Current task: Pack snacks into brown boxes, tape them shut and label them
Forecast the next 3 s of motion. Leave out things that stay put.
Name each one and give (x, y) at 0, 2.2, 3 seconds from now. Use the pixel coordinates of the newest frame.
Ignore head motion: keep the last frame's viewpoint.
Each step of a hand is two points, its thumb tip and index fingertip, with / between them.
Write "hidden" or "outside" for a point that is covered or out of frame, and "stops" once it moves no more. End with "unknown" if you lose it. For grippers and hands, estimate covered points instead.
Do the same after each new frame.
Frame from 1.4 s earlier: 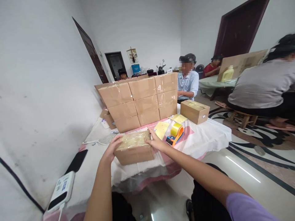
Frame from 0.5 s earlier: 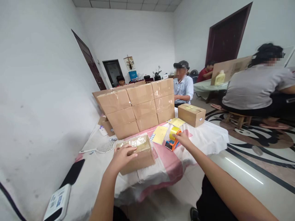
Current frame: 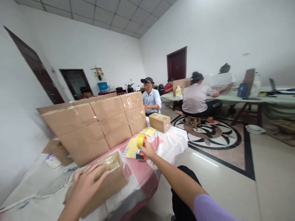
tape dispenser with yellow roll: (142, 147) (146, 141) (144, 145)
left hand: (107, 171)/(109, 167) (136, 167)/(140, 170) (125, 167)/(128, 170)
right hand: (140, 146)/(141, 146) (143, 133)/(142, 136) (140, 139)/(141, 140)

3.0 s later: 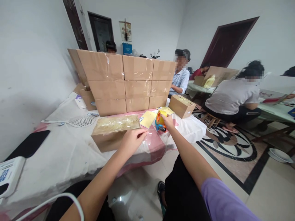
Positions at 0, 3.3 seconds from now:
right hand: (160, 114)/(161, 116) (143, 122)/(147, 118)

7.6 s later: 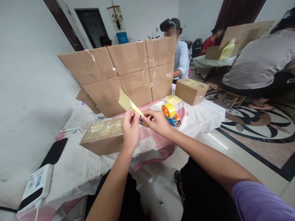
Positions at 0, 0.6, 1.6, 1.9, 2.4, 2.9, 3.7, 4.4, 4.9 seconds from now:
brown cardboard box: (105, 136) (105, 136) (113, 133) (127, 135) (127, 134) (127, 135) (128, 135) (129, 135) (139, 118)
yellow label sheet: (130, 104) (143, 102) (152, 113) stops
small blue-and-white label sticker: (132, 110) (130, 114) (134, 122) (134, 123) (135, 131) (134, 133) (132, 133) hidden hidden
left hand: (139, 113)/(137, 111) (131, 114)/(129, 107) (132, 124)/(135, 121) (134, 124)/(134, 114) (125, 121)/(119, 111) (126, 121)/(121, 112) (126, 121)/(121, 112) (129, 121)/(119, 112) unknown
right hand: (141, 117)/(139, 117) (157, 102)/(156, 101) (131, 119)/(132, 123) (135, 125)/(133, 123) (135, 131)/(137, 130) (135, 135)/(137, 132) (145, 133)/(142, 131) (127, 143)/(122, 117) (138, 125)/(141, 107)

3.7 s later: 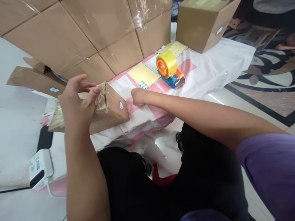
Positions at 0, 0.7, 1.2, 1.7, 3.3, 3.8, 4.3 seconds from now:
brown cardboard box: (94, 109) (96, 110) (76, 72) (263, 22) (171, 5) stops
brown cardboard box: (38, 80) (38, 80) hidden hidden (6, 80) outside outside
right hand: (137, 103)/(133, 101) (113, 118)/(91, 83) (114, 91)/(111, 55) outside (25, 91)/(32, 87) unknown

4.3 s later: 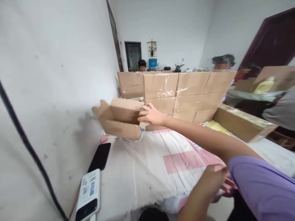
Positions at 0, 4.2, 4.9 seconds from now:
brown cardboard box: (122, 119) (184, 143) (193, 147)
right hand: (143, 120)/(139, 120) (194, 129)/(190, 129) (210, 128)/(194, 130)

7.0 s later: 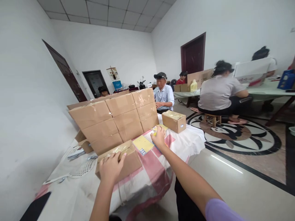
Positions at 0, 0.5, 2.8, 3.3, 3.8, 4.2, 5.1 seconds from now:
tape dispenser with yellow roll: (157, 132) (160, 145) (155, 148) (155, 150) (160, 142) (159, 142) (164, 140)
left hand: (124, 155)/(121, 153) (120, 152)/(120, 152) (160, 166)/(159, 174) (157, 170)/(159, 172) (153, 175)/(153, 166) (153, 174)/(156, 181) unknown
right hand: (151, 135)/(153, 128) (156, 141)/(156, 141) (154, 135)/(154, 141) (154, 135)/(152, 142) (156, 139)/(156, 137) (156, 140)/(154, 137) (159, 142)/(158, 136)

